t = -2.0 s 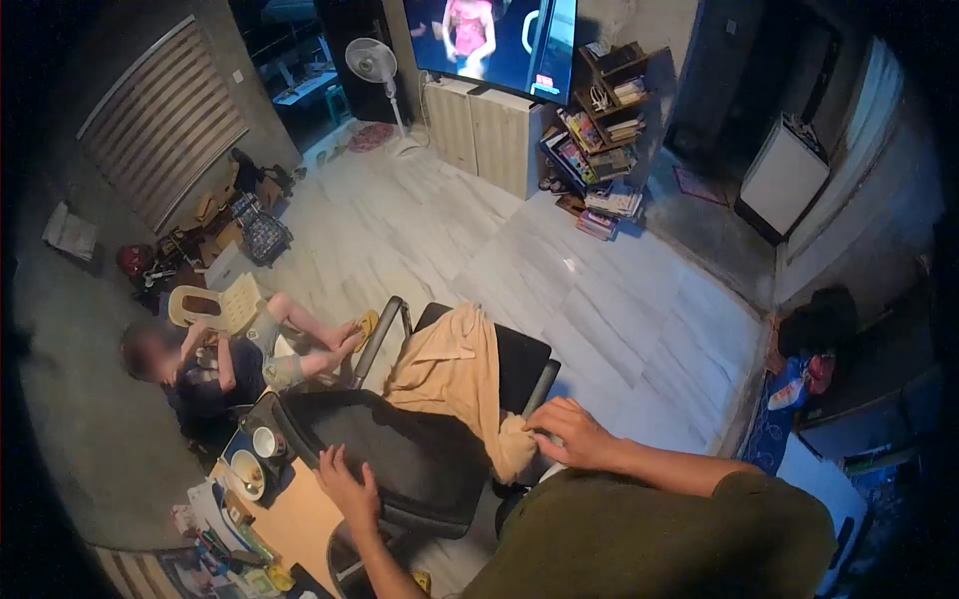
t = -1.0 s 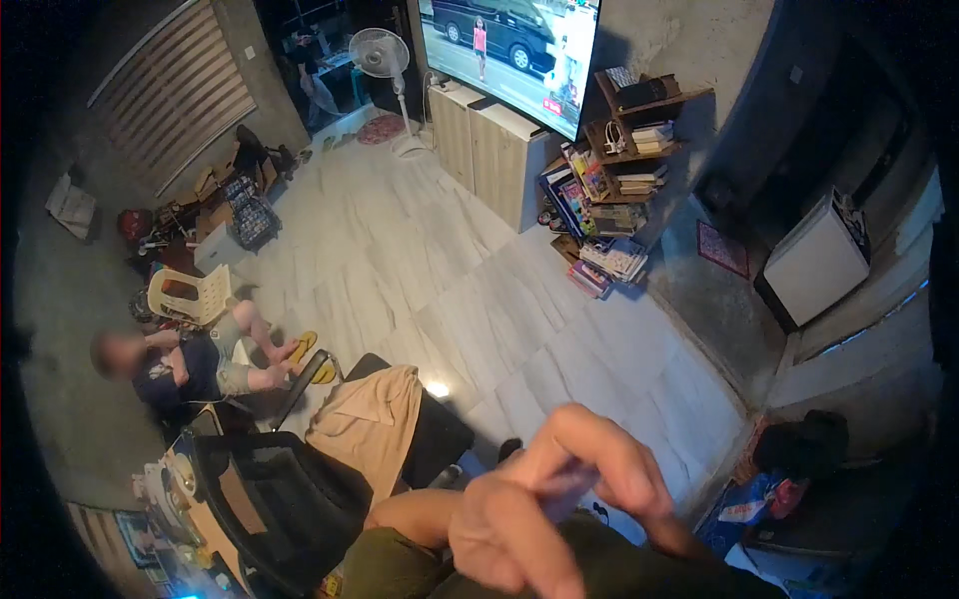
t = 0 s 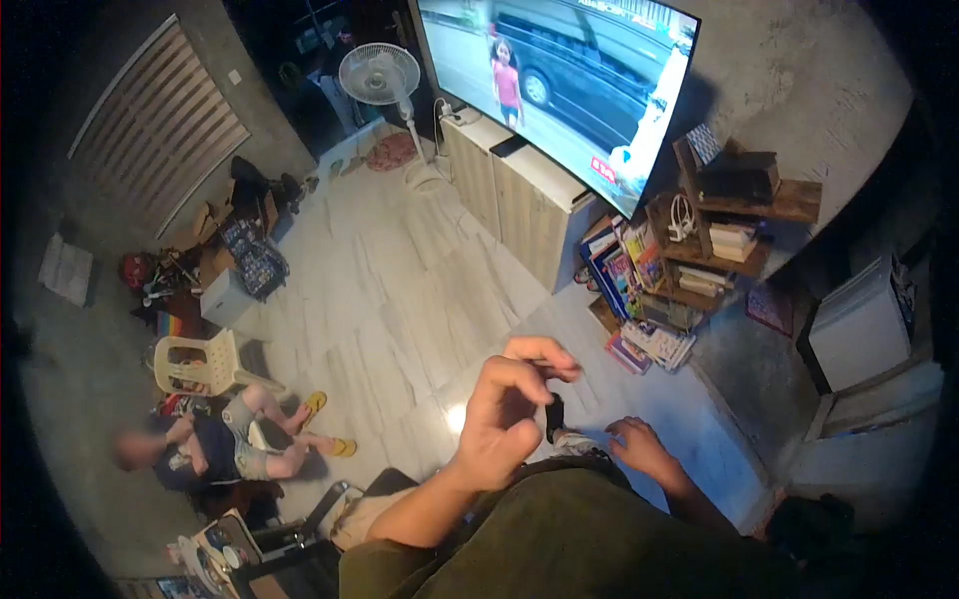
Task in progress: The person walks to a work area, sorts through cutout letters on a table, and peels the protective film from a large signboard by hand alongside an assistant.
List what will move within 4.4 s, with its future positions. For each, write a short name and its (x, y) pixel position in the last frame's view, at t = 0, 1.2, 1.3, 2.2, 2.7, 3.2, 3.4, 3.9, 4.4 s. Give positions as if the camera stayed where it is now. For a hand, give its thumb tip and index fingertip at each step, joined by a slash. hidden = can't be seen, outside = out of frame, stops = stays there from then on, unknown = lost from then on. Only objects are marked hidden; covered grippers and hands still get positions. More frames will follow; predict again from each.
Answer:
left hand: (540, 427)/(542, 396) (333, 282)/(333, 285) (333, 282)/(332, 284) (301, 228)/(300, 234) (289, 202)/(289, 206) (288, 189)/(287, 193) (272, 167)/(273, 171) (296, 129)/(296, 131) (309, 102)/(309, 105)
right hand: (611, 441)/(610, 431) (516, 270)/(521, 274) (499, 259)/(504, 263) (398, 192)/(403, 196) (353, 155)/(354, 156) (358, 143)/(359, 144) (354, 130)/(356, 132) (345, 67)/(346, 66) (341, 44)/(344, 36)

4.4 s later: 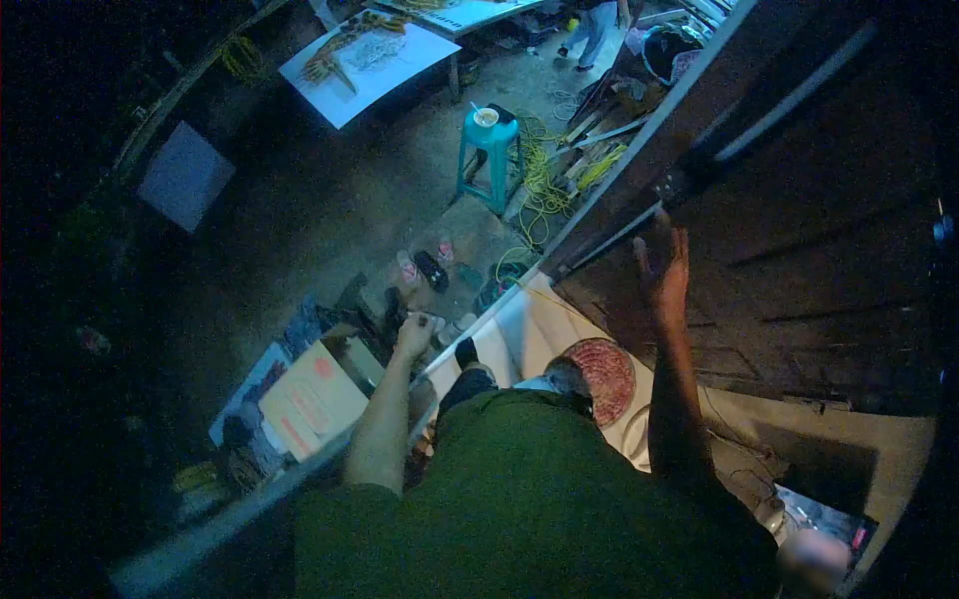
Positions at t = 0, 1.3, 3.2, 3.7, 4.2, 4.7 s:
left hand: (433, 319)/(427, 319) (380, 207)/(376, 206) (445, 219)/(439, 218) (443, 222)/(439, 220) stops
right hand: (646, 249)/(670, 219) (730, 140)/(782, 177) (787, 206)/(826, 252) (767, 185)/(810, 227) (750, 165)/(791, 199) (754, 177)/(797, 216)

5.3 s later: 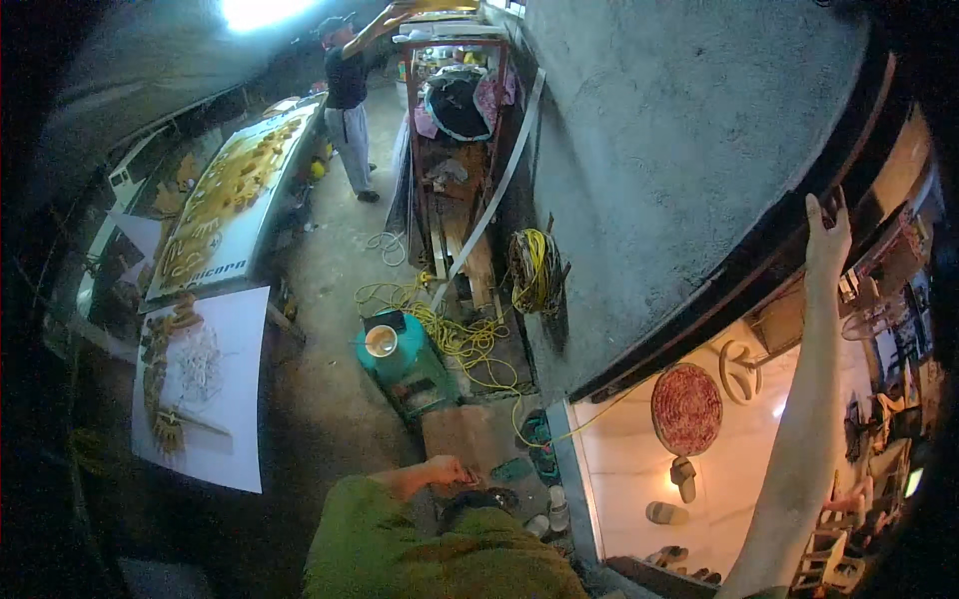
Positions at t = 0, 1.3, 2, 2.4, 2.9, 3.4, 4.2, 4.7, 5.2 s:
left hand: (463, 475)/(455, 476) (415, 498)/(409, 493) (297, 445)/(293, 446) (285, 455)/(282, 457) (300, 450)/(298, 451) (269, 377)/(270, 379) (276, 307)/(276, 311) (296, 269)/(298, 272) (300, 218)/(302, 221)
right hand: (809, 192)/(834, 184) (576, 586)/(580, 588) (458, 445)/(463, 435) (452, 434)/(457, 426) (400, 422)/(403, 414) (345, 371)/(350, 364) (363, 320)/(371, 316) (369, 264)/(377, 263) (388, 262)/(396, 266)

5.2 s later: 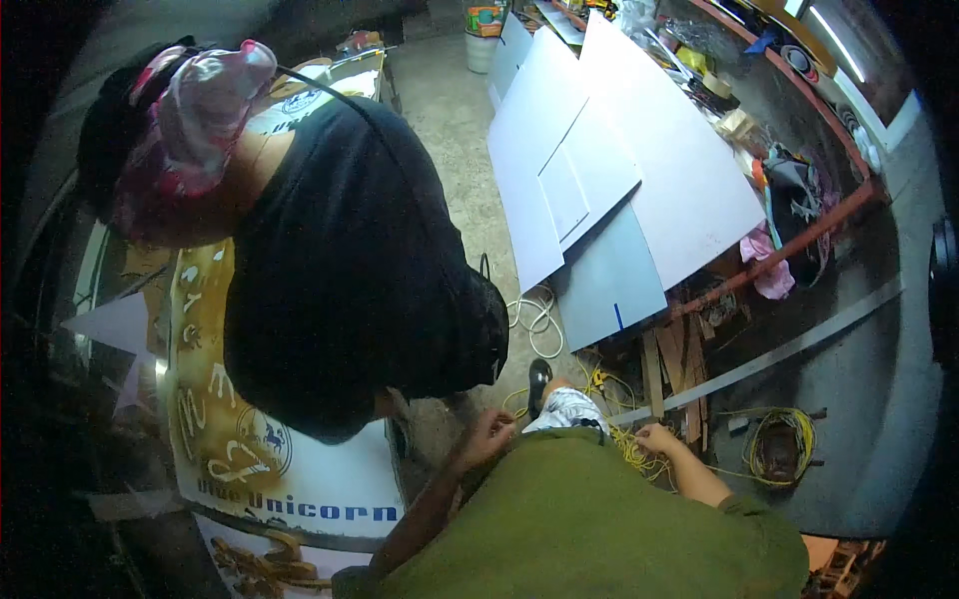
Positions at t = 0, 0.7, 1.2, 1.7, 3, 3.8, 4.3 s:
gold cutout letter e: hidden (341, 128) (341, 128) (341, 128) (341, 128) (347, 146) (352, 145)
left hand: (513, 426)/(511, 420) (548, 237)/(543, 236) (471, 215)/(469, 221) (429, 205)/(430, 209) (367, 128)/(356, 133) (356, 137)/(339, 148) (358, 146)/(350, 160)
right hand: (633, 439)/(637, 435) (610, 277)/(608, 274) (547, 196)/(541, 192) (537, 165)/(536, 166) (454, 84)/(453, 86) (378, 85)/(375, 88) (359, 107)/(349, 112)

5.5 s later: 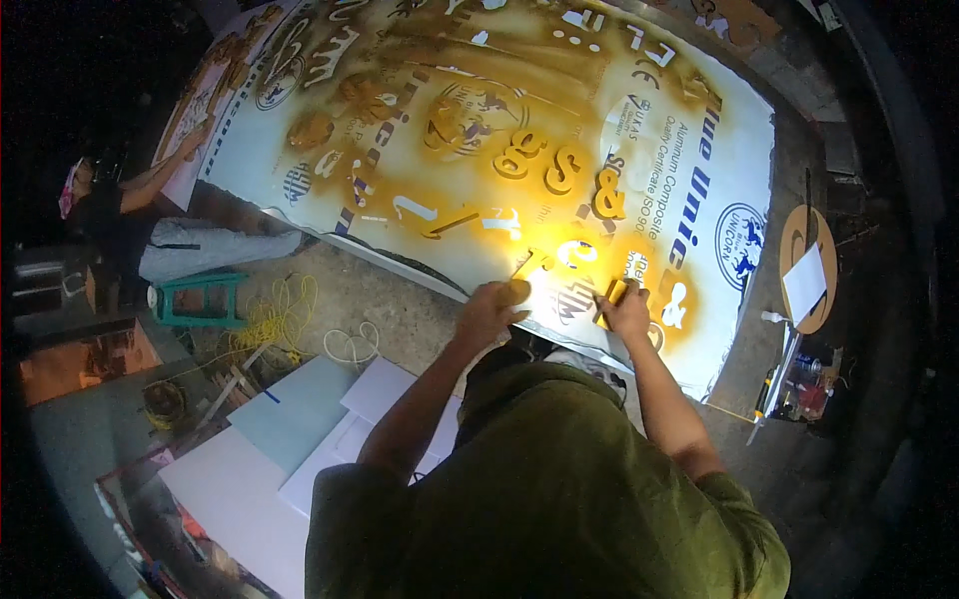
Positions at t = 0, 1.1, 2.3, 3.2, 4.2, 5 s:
gold cutout letter B: (611, 304) (453, 298) (461, 278) (501, 306) (311, 237) (214, 191)
gold cutout letter e: (514, 292) (348, 334) (366, 245) (455, 254) (271, 268) (190, 245)
gold cutout letter r: (529, 262) (529, 262) (529, 262) (538, 272) (341, 196) (232, 162)
gold cutout letter l: (450, 225) (450, 225) (450, 225) (453, 220) (254, 246) (177, 233)
left hand: (519, 311)/(507, 289) (353, 342)/(343, 330) (369, 261)/(370, 237) (456, 275)/(463, 249) (280, 281)/(277, 271) (204, 251)/(204, 249)
right hand: (599, 299)/(630, 281) (473, 294)/(491, 261) (480, 289)/(506, 257) (512, 309)/(532, 287) (353, 256)/(361, 221) (251, 201)/(258, 177)

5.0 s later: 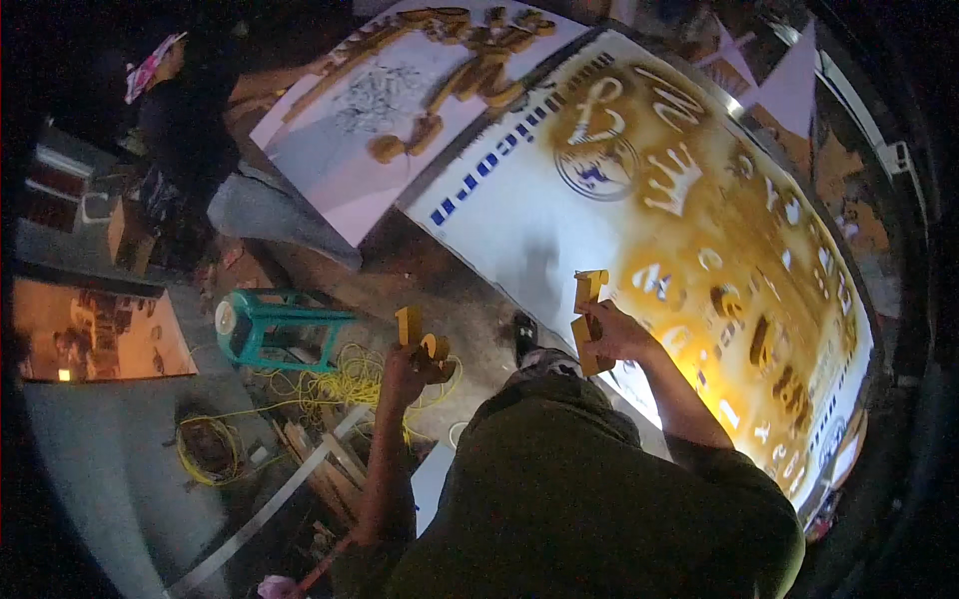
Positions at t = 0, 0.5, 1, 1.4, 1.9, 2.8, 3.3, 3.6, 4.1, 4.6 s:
gold cutout letter B: (590, 344) (472, 195) (389, 104) (379, 91) (366, 74) (445, 132) hidden hidden hidden hidden
gold cutout letter e: (435, 359) (377, 244) (345, 147) (350, 142) (345, 135) (409, 146) hidden hidden hidden hidden
gold cutout letter r: (589, 289) (470, 158) (391, 79) (386, 84) (370, 59) (469, 94) hidden hidden hidden hidden
gold cutout letter l: (408, 328) (359, 219) (337, 130) (346, 126) (339, 115) (374, 137) hidden hidden hidden hidden
gold cutout letter e: (727, 302) (727, 302) (727, 302) (727, 302) (727, 302) (727, 302) (727, 302) (727, 302) (716, 298) (747, 378)
left hand: (436, 360)/(428, 352) (384, 263)/(376, 253) (361, 170)/(353, 157) (368, 173)/(363, 159) (355, 169)/(349, 148) (516, 285)/(537, 266) (627, 318)/(643, 297) (691, 318)/(705, 289) (701, 312)/(716, 280) (731, 379)/(750, 358)
right hand: (587, 351)/(583, 308) (485, 227)/(478, 193) (412, 132)/(410, 115) (405, 128)/(407, 114) (392, 128)/(398, 101) (567, 395)/(589, 389) (644, 444)/(658, 442) (697, 455)/(708, 453) (775, 439)/(786, 435) (789, 418)/(802, 407)

